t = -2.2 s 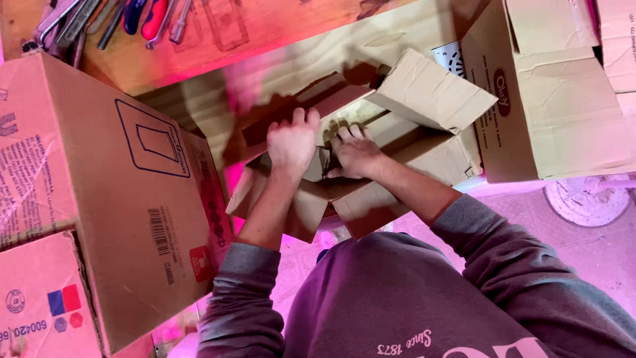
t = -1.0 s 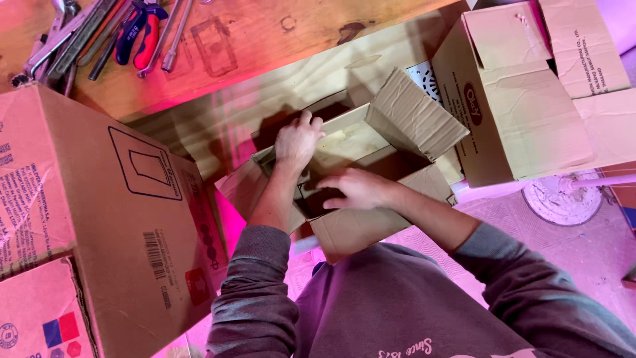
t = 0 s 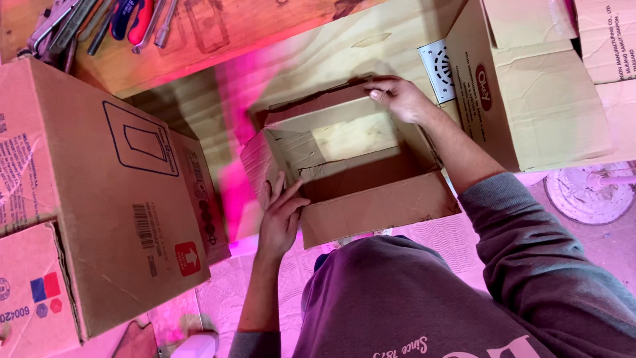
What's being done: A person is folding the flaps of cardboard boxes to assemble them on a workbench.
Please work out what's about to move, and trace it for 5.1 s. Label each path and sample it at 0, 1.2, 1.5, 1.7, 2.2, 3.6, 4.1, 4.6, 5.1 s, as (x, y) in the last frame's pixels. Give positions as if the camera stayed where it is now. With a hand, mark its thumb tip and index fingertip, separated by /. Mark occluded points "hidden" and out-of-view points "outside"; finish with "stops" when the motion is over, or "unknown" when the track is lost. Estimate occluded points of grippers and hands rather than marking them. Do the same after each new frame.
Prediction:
small Cada Día mayonnaise cardboard box: (350, 159) (348, 148) (351, 147) (353, 146) (346, 134) (377, 151) (381, 151) (381, 151) (367, 148)
left hand: (298, 209)/(309, 203) (311, 196)/(257, 206) (311, 201)/(303, 192) (340, 205)/(341, 200) (328, 199)/(341, 195) (439, 125)/(486, 105) (417, 129)/(422, 114) (404, 124)/(427, 133) (370, 132)/(397, 106)
right hand: (369, 93)/(363, 86) (374, 88)/(369, 85) (373, 88)/(366, 84) (373, 88)/(366, 83) (382, 75)/(381, 66) (364, 208)/(358, 158) (375, 198)/(371, 145) (379, 171)/(384, 165) (363, 194)/(375, 142)

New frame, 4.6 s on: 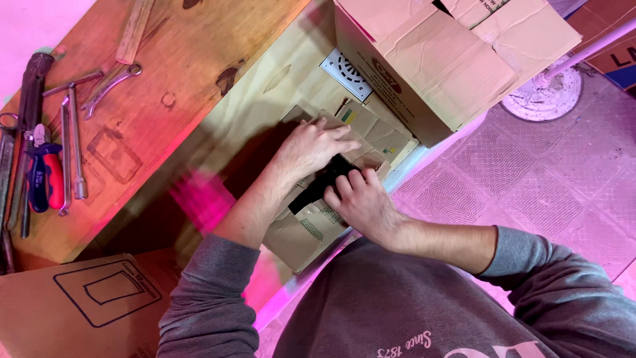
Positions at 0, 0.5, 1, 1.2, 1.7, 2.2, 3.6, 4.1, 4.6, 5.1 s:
small Cada Día mayonnaise cardboard box: (328, 179) (316, 181) (302, 186) (300, 185) (270, 175) (259, 179) (299, 190) (288, 188) (282, 187) (287, 178)
left hand: (336, 145)/(359, 142) (314, 163)/(322, 132) (273, 213)/(249, 198) (263, 219)/(226, 226) (276, 248)/(239, 243) (229, 245)/(205, 241) (315, 272)/(293, 242) (282, 256)/(243, 260) (267, 254)/(234, 267) (275, 249)/(257, 239)
right hand: (335, 197)/(336, 191) (332, 226)/(318, 175) (311, 191)/(301, 150) (310, 172)/(314, 121) (329, 193)/(341, 129) (316, 150)/(320, 122) (303, 191)/(274, 171) (271, 132)/(280, 130) (256, 125)/(285, 109) (253, 122)/(282, 105)

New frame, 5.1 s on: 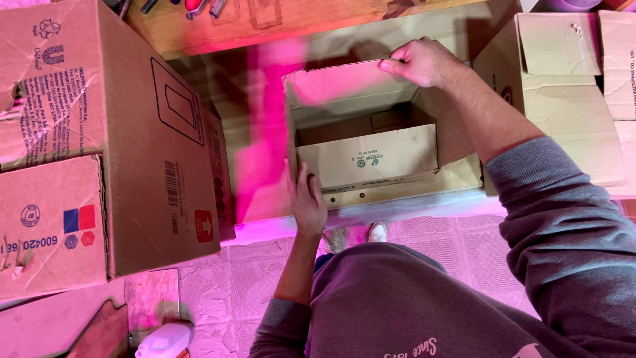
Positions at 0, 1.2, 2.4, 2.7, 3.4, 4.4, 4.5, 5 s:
small Cada Día mayonnaise cardboard box: (368, 129) (373, 134) (384, 149) (377, 150) (369, 139) (368, 124) (372, 100) outside
left hand: (314, 179)/(303, 162) (340, 188)/(341, 174) (424, 123)/(444, 131) (396, 133)/(415, 135) (332, 158)/(321, 129) (303, 191)/(276, 168) (299, 176)/(273, 157) (304, 19)/outside
right hand: (378, 64)/(414, 66) (377, 157)/(375, 115) (374, 201)/(378, 155) (384, 207)/(380, 148) (383, 149)/(400, 112) (444, 163)/(464, 133) (452, 145)/(475, 113) (417, 8)/outside

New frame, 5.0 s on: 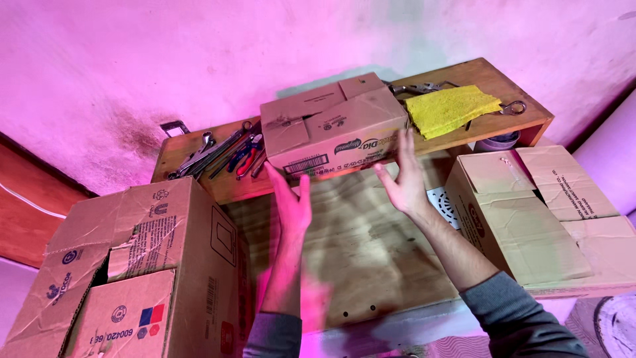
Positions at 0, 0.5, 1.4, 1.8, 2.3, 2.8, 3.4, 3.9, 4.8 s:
large Cartocor cardboard box: (134, 273) (134, 273) (134, 273) (134, 273) (134, 273) (134, 273) (134, 273) (134, 273) (288, 302)
left hand: (307, 176)/(269, 163) (327, 222)/(306, 202) (337, 303)/(314, 276) (336, 302)/(313, 276) (342, 299)/(316, 272) (340, 298)/(314, 272) (328, 325)/(327, 317) outside outside
right hand: (375, 164)/(402, 127) (372, 212)/(381, 189) (385, 283)/(395, 253) (386, 285)/(396, 254) (387, 282)/(396, 250) (389, 282)/(397, 252) (337, 280)/(337, 247) (195, 212)/(209, 169) (389, 288)/(394, 245)

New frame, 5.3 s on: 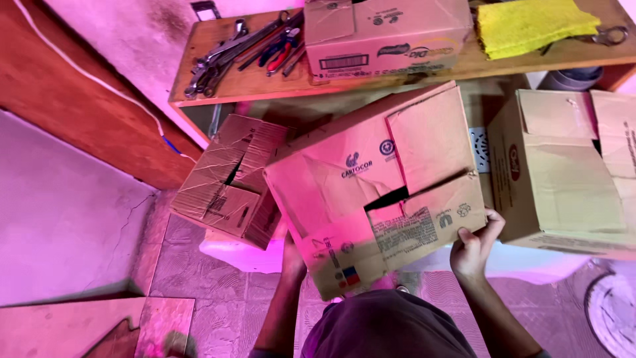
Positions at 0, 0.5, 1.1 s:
large Cartocor cardboard box: (376, 189) (377, 145) (375, 156)
left hand: (312, 223)/(313, 213) (340, 190)/(304, 159) (380, 133)/(398, 107)
right hand: (464, 230)/(487, 213) (433, 222)/(461, 207) (371, 216)/(379, 174)

